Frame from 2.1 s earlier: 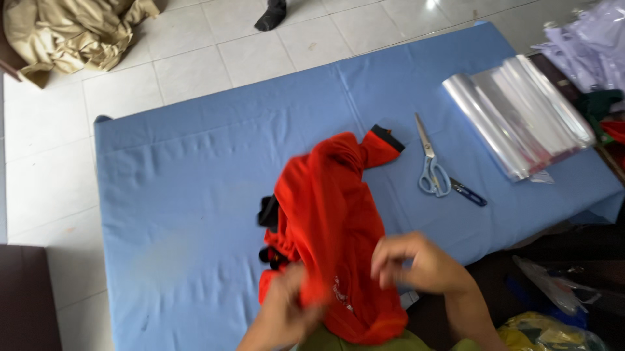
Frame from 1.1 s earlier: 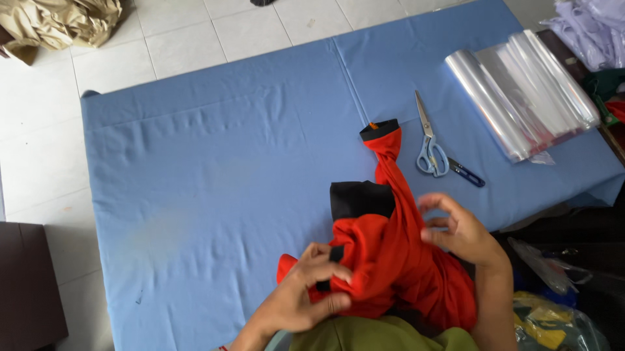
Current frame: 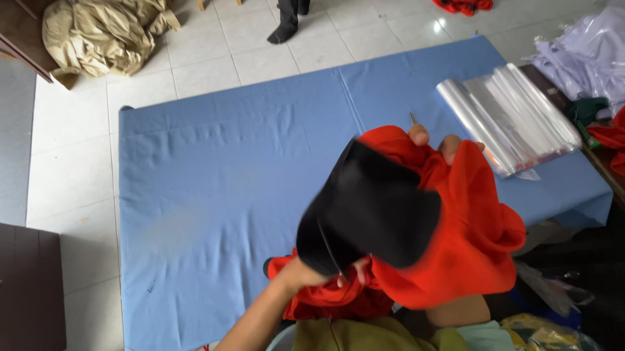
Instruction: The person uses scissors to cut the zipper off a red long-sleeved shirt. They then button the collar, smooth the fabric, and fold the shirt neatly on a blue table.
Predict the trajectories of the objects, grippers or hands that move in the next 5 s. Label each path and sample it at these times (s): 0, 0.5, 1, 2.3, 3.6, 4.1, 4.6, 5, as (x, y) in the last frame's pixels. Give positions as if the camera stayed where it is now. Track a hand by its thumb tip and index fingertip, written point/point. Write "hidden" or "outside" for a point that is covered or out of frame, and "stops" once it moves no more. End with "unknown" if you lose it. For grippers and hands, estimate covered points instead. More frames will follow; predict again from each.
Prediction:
red long-sleeved shirt with black collar: (415, 229) (349, 217) (275, 186) (290, 239) (287, 234) stops
left hand: (344, 230)/(364, 246) (126, 232)/(105, 190) outside (270, 231)/(267, 219) (266, 222)/(265, 221) (260, 217)/(262, 216) stops
right hand: (431, 168)/(423, 166) (558, 121)/(513, 129) outside (275, 219)/(279, 212) (275, 222)/(275, 219) (270, 217)/(269, 216) (264, 219)/(263, 218) (262, 222)/(262, 220)

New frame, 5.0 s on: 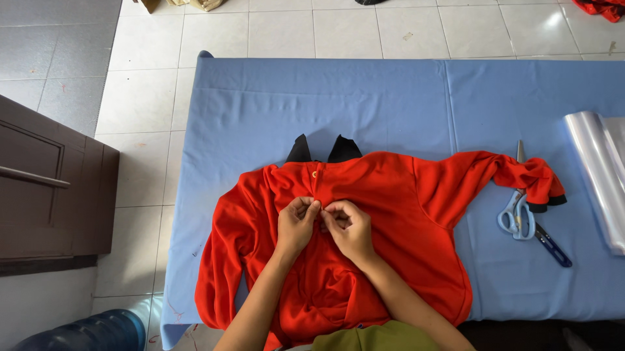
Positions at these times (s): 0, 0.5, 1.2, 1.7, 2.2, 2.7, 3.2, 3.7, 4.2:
left hand: (318, 207)/(319, 208) (317, 207)/(319, 210) (321, 207)/(320, 207) (314, 212)/(320, 211) (315, 212)/(320, 212) (327, 212)/(331, 200) (321, 183)/(319, 178) (318, 187)/(322, 180) (320, 186)/(322, 184)
right hand: (324, 219)/(325, 217) (323, 221)/(326, 216) (325, 221)/(327, 218) (321, 221)/(328, 219) (327, 215)/(328, 216) (331, 188)/(338, 182) (337, 191)/(339, 187) (329, 190)/(328, 183) (330, 187)/(330, 184)

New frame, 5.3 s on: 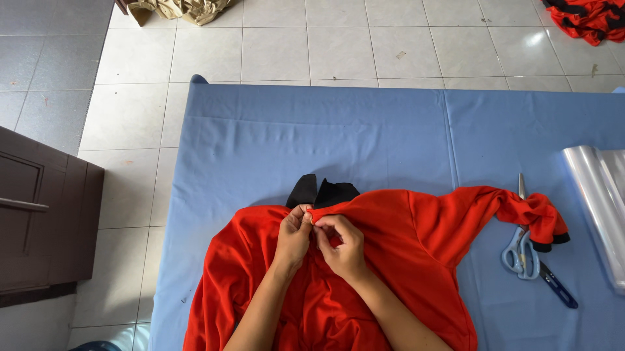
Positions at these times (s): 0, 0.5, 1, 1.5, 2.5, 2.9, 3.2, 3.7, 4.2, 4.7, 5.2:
red long-sleeved shirt with black collar: (337, 273) (338, 272) (339, 276) (365, 310) (357, 327) (357, 338) outside (366, 348) (376, 349) (362, 350) (350, 350)
left hand: (311, 217)/(319, 218) (315, 220)/(321, 220) (291, 215)/(266, 193) (242, 277)/(244, 289) (305, 309)/(310, 314) (315, 326)/(316, 324) outside/(386, 313) (320, 309)/(348, 297) (335, 320)/(361, 309) (333, 329)/(370, 313) outside/(321, 336)
right hand: (318, 232)/(316, 230) (324, 228)/(330, 225) (361, 224)/(365, 208) (503, 260)/(506, 271) (419, 308)/(416, 297) (442, 298)/(435, 309) (436, 337)/outside outside (414, 337)/(425, 322) outside/(438, 332) (470, 316)/(445, 296)

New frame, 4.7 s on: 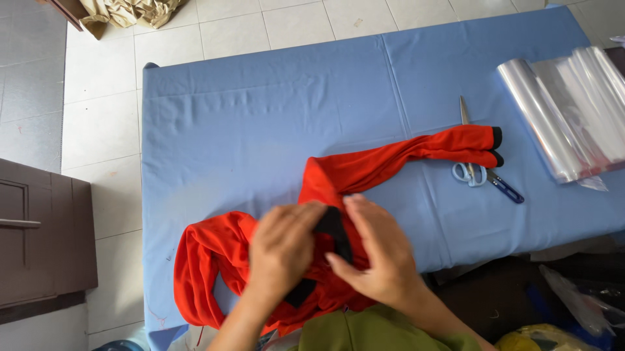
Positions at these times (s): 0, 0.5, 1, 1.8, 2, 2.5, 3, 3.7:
red long-sleeved shirt with black collar: (312, 249) (306, 253) (295, 259) (300, 258) (303, 260) (309, 258) (306, 258) (304, 261)
left hand: (277, 226)/(303, 205) (266, 260)/(273, 239) (274, 254)/(278, 233) (312, 284)/(321, 283) (311, 238)/(302, 211) (321, 204)/(309, 208) (305, 191)/(287, 212) (325, 219)/(330, 218)
right hand: (342, 243)/(361, 208) (393, 196)/(364, 179) (314, 237)/(299, 221) (368, 185)/(350, 170) (352, 192)/(333, 177) (331, 228)/(337, 226) (335, 247)/(333, 230) (352, 246)/(343, 252)

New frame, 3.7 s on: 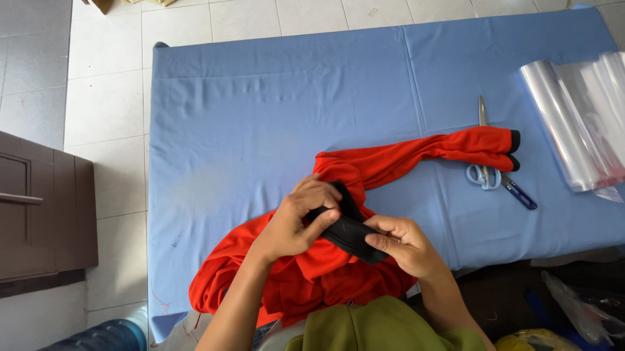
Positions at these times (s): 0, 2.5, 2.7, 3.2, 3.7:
red long-sleeved shirt with black collar: (312, 255) (323, 236) (319, 248) (293, 223) (332, 237)
scissors with light blue handles: (483, 162) (583, 155) (580, 170) stops
left hand: (339, 215)/(343, 214) (204, 251)/(212, 231) (251, 275)/(241, 242) (164, 250)/(200, 198) (245, 198)/(248, 200)
right hand: (364, 243)/(353, 249) (573, 173)/(606, 171) (487, 145)/(492, 144) (336, 151)/(329, 145) (403, 145)/(408, 146)

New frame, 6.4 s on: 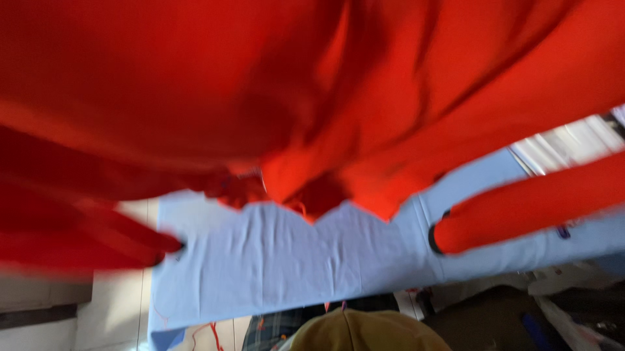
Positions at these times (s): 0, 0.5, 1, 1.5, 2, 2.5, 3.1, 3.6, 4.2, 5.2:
red long-sleeved shirt with black collar: (322, 102) (365, 98) (430, 91) (313, 171) (311, 184) (318, 203) (334, 188) (338, 186) (341, 193) (330, 197)

